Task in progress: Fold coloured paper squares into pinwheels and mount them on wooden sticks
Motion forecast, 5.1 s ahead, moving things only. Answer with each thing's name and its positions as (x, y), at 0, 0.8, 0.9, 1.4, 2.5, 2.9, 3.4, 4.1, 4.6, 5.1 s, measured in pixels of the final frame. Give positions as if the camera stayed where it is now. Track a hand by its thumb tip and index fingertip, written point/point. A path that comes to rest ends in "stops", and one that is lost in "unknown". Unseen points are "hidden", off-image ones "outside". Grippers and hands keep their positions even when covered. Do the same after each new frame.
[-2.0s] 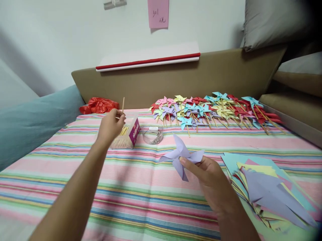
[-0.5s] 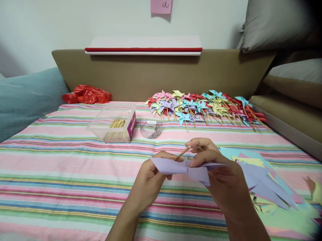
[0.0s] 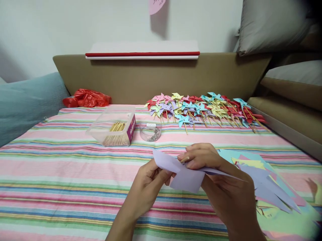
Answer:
purple paper pinwheel: (187, 173) (186, 174) (187, 174) (183, 175) (153, 134) (210, 122) (210, 125) (207, 121) (206, 118) (206, 118)
wooden stick: hidden hidden hidden hidden (162, 153) (220, 137) (220, 136) (214, 132) (211, 129) (215, 129)
left hand: (175, 167)/(176, 176) (173, 172)/(173, 177) (171, 173)/(171, 178) (167, 171)/(171, 180) (163, 151)/(166, 152) (178, 162)/(182, 168) (178, 160)/(182, 167) (178, 162)/(183, 168) (179, 162)/(183, 170) (180, 164)/(184, 172)
right hand: (190, 170)/(188, 169) (190, 171)/(190, 173) (190, 171)/(190, 173) (187, 171)/(189, 172) (171, 161)/(171, 175) (221, 144)/(219, 152) (224, 145)/(227, 145) unknown

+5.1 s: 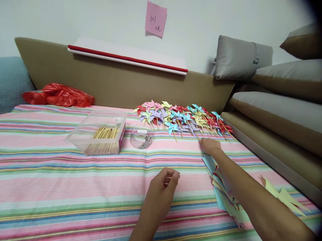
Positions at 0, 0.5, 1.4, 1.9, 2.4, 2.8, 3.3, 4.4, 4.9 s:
purple paper square with slits: (241, 187) (246, 190) (272, 207) (267, 199) outside (189, 175) (176, 169) (177, 161) (177, 162)
left hand: (179, 172)/(181, 180) (183, 175)/(184, 181) (193, 184)/(190, 189) (192, 182)/(189, 188) (191, 178)/(188, 182) (172, 162)/(175, 159) (171, 166)/(172, 172) (171, 164)/(173, 166) (175, 167)/(172, 178)
right hand: (200, 145)/(202, 142) (230, 167)/(229, 166) (240, 188)/(231, 175) (247, 177)/(240, 174) (277, 162)/(268, 156) (186, 158)/(183, 157) (180, 162)/(181, 150) (177, 166)/(177, 166) (177, 167)/(177, 167)

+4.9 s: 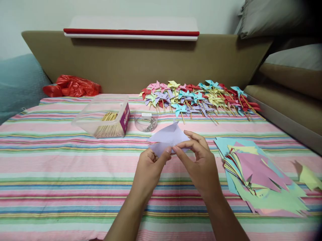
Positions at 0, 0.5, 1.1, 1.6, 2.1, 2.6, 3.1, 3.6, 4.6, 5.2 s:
purple paper square with slits: (170, 140) (173, 146) (181, 147) (178, 150) (175, 143) (160, 140) (163, 140) (167, 141) (171, 142) (167, 144)
left hand: (173, 146)/(170, 158) (175, 152)/(172, 146) (177, 156)/(176, 140) (179, 158)/(177, 150) (173, 146)/(171, 153) (159, 140)/(158, 144) (162, 142)/(160, 146) (167, 144)/(164, 152) (173, 147)/(167, 152) (167, 144)/(163, 153)
right hand: (176, 147)/(176, 147) (183, 149)/(176, 143) (183, 146)/(178, 147) (180, 147)/(175, 149) (176, 144)/(173, 146) (182, 151)/(183, 140) (174, 150)/(171, 152) (174, 149)/(173, 152) (173, 149)/(174, 153) (172, 156)/(180, 142)

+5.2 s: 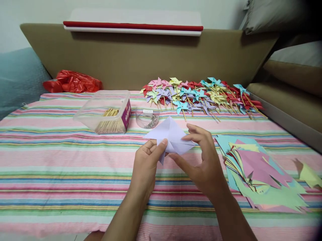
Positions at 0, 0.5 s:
purple paper square with slits: (170, 139) (181, 152)
left hand: (170, 139)/(165, 149) (180, 152)/(178, 156)
right hand: (174, 151)/(182, 138) (180, 155)/(175, 147)

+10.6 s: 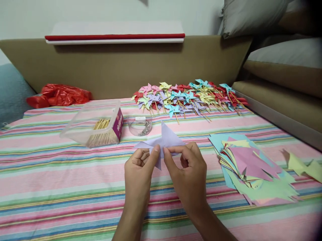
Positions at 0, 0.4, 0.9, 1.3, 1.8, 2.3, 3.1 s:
purple paper square with slits: (162, 143) (161, 144) (155, 145) (157, 144) (167, 152) (168, 156) (164, 148)
left hand: (160, 147)/(157, 153) (160, 148)/(158, 153) (154, 145)/(152, 151) (156, 145)/(154, 153) (166, 152)/(165, 156) (169, 157)/(167, 165) (163, 148)/(163, 144)
right hand: (168, 149)/(168, 153) (167, 150)/(167, 154) (162, 157)/(163, 155) (163, 157)/(165, 155) (168, 155)/(166, 150) (170, 159)/(168, 163) (165, 149)/(162, 151)

